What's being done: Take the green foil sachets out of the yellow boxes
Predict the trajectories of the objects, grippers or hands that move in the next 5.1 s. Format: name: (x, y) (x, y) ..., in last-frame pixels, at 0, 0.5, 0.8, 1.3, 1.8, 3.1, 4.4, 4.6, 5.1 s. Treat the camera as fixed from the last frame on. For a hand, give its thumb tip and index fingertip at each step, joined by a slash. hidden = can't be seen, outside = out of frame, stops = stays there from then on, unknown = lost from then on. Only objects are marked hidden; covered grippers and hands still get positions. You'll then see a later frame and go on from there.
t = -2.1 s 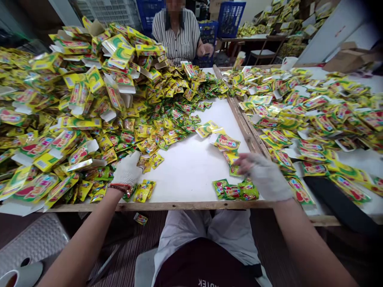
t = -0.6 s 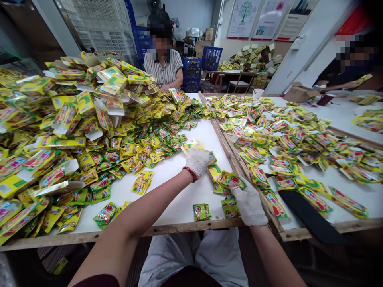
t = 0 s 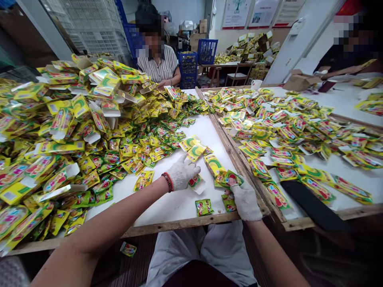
yellow printed box: (194, 181) (193, 186) (191, 184) (194, 186) (195, 190) hidden hidden hidden hidden
yellow printed box: (196, 151) (196, 151) (196, 151) (196, 151) (196, 151) (196, 151) (187, 167) (181, 185) (183, 188)
bunch of green and yellow foil sachets: (229, 179) (210, 184) (207, 181) (206, 183) hidden hidden hidden hidden hidden
bunch of green and yellow foil sachets: hidden hidden hidden hidden hidden (201, 200) (200, 176) (198, 187) (205, 187)
left hand: (190, 181)/(197, 175) (194, 194)/(191, 182) (193, 194)/(189, 183) (192, 195)/(191, 182) (193, 196)/(194, 182) (178, 180)/(175, 182) (189, 181)/(183, 166) (183, 195)/(186, 168) (191, 193)/(186, 180)
right hand: (229, 180)/(228, 184) (211, 181)/(211, 179) (209, 179)/(208, 177) (207, 181)/(210, 186) (199, 190)/(198, 194) (202, 199)/(202, 198) (202, 175)/(198, 169) (198, 186)/(196, 183) (207, 183)/(206, 182)

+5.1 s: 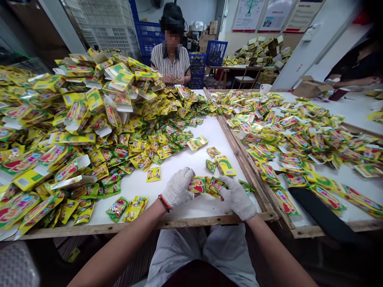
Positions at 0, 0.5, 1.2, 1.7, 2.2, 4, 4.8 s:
yellow printed box: (197, 143) (197, 143) (197, 143) (197, 143) (197, 143) (210, 152) (193, 160)
left hand: (199, 192)/(194, 179) (200, 195)/(197, 183) (196, 196)/(198, 183) (199, 187)/(196, 185) (153, 172)/(154, 168) (203, 154)/(203, 144) (190, 166)/(199, 160)
right hand: (216, 183)/(214, 182) (210, 186)/(210, 188) (207, 194)/(202, 193) (205, 188)/(210, 197) (247, 174)/(242, 176) (224, 169)/(220, 167) (225, 172)/(223, 173)

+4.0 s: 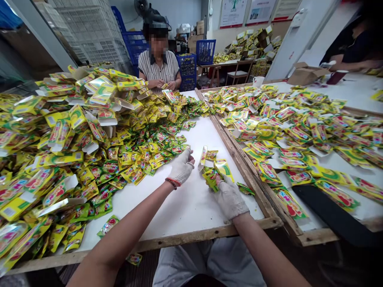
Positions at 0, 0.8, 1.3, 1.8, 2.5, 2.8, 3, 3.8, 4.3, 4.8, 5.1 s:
yellow printed box: (202, 158) (185, 168) (187, 180) (190, 194) (191, 196) (192, 203) (194, 200) hidden hidden hidden hidden
bunch of green and yellow foil sachets: (212, 179) (213, 180) (212, 181) (205, 194) (200, 195) hidden hidden hidden hidden hidden hidden
bunch of green and yellow foil sachets: hidden hidden hidden hidden hidden hidden hidden hidden (168, 180) (193, 190) (197, 189)
left hand: (195, 160)/(194, 150) (183, 175)/(192, 168) (185, 191)/(188, 179) (193, 202)/(190, 186) (193, 201)/(191, 185) (195, 200)/(194, 188) (197, 202)/(194, 182) (161, 163)/(163, 162) (168, 177)/(164, 177) (189, 189)/(185, 189) (194, 187)/(189, 188)
right hand: (216, 176)/(213, 173) (218, 179)/(217, 179) (217, 180)/(215, 180) (207, 191)/(206, 189) (199, 191)/(199, 192) (194, 201)/(191, 200) (194, 196)/(195, 203) (219, 170)/(217, 169) (203, 190)/(206, 181) (196, 189)/(198, 188) (203, 190)/(202, 186)

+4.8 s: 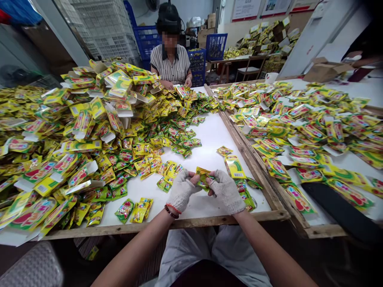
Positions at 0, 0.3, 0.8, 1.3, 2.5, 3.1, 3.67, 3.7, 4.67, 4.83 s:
yellow printed box: (235, 167) (235, 167) (235, 167) (239, 167) (212, 161) (212, 178) (209, 185) (209, 185) (210, 184) (213, 188)
bunch of green and yellow foil sachets: (203, 179) (207, 178) (217, 182) (258, 178) (248, 183) (231, 174) (222, 186) (221, 186) hidden hidden
left hand: (200, 177)/(195, 177) (205, 176)/(199, 177) (215, 179)/(209, 179) (240, 174)/(241, 165) (209, 170)/(213, 155) (208, 186)/(210, 172) (203, 192)/(211, 180) (203, 193)/(211, 180) (203, 192)/(211, 176) (206, 193)/(213, 179)
right hand: (206, 178)/(207, 178) (213, 179)/(212, 176) (218, 176)/(219, 169) (261, 175)/(258, 172) (249, 180)/(248, 177) (229, 172)/(230, 168) (220, 183)/(218, 182) (221, 184)/(218, 182) (219, 186)/(217, 189) (217, 189)/(218, 194)

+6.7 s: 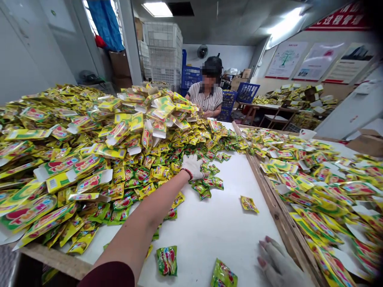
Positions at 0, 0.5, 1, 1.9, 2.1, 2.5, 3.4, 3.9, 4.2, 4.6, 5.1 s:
bunch of green and yellow foil sachets: hidden hidden hidden hidden hidden hidden (217, 256) (219, 263) (220, 269) (217, 268) (221, 267)
left hand: (209, 174)/(203, 161) (189, 205)/(187, 191) (150, 116)/(147, 120) (154, 149)/(145, 144) (165, 151)/(155, 143) (183, 168)/(179, 162) (211, 256)/(208, 262) (210, 256)/(208, 265) (211, 261)/(209, 268) (209, 258)/(207, 265) (228, 284)/(220, 276)
right hand: (261, 252)/(256, 239) (203, 198)/(207, 187) (186, 190)/(185, 186) (188, 189)/(187, 185) (190, 188)/(187, 184) (191, 192)/(187, 187) (218, 267)/(218, 246) (220, 270)/(217, 255) (220, 277)/(224, 260) (221, 266)/(223, 265) (230, 272)/(223, 260)

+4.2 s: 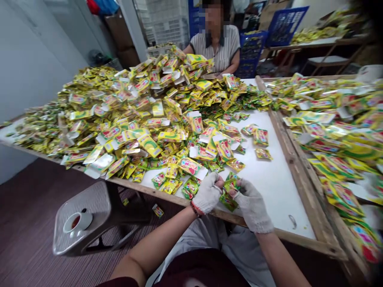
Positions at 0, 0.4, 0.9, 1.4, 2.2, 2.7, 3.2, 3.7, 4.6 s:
yellow printed box: (192, 167) (192, 167) (192, 167) (192, 167) (192, 167) (192, 167) (196, 169) (214, 181) (222, 182)
bunch of green and yellow foil sachets: (229, 186) (227, 185) (230, 185) (238, 183) (246, 186) (243, 185) (235, 183) (239, 183) (240, 185)
left hand: (222, 182)/(221, 186) (221, 180)/(220, 184) (234, 190)/(229, 189) (238, 185)/(236, 186) (245, 179)/(242, 183) (247, 189)/(242, 186) (187, 171)/(196, 158) (213, 190)/(213, 176) (219, 191)/(223, 177)
right hand: (229, 188)/(233, 183) (230, 183)/(232, 185) (236, 187)/(232, 183) (241, 188)/(238, 183) (252, 186)/(249, 183) (239, 187)/(238, 176) (232, 183)/(233, 181) (235, 183)/(235, 185) (240, 188)/(237, 182)

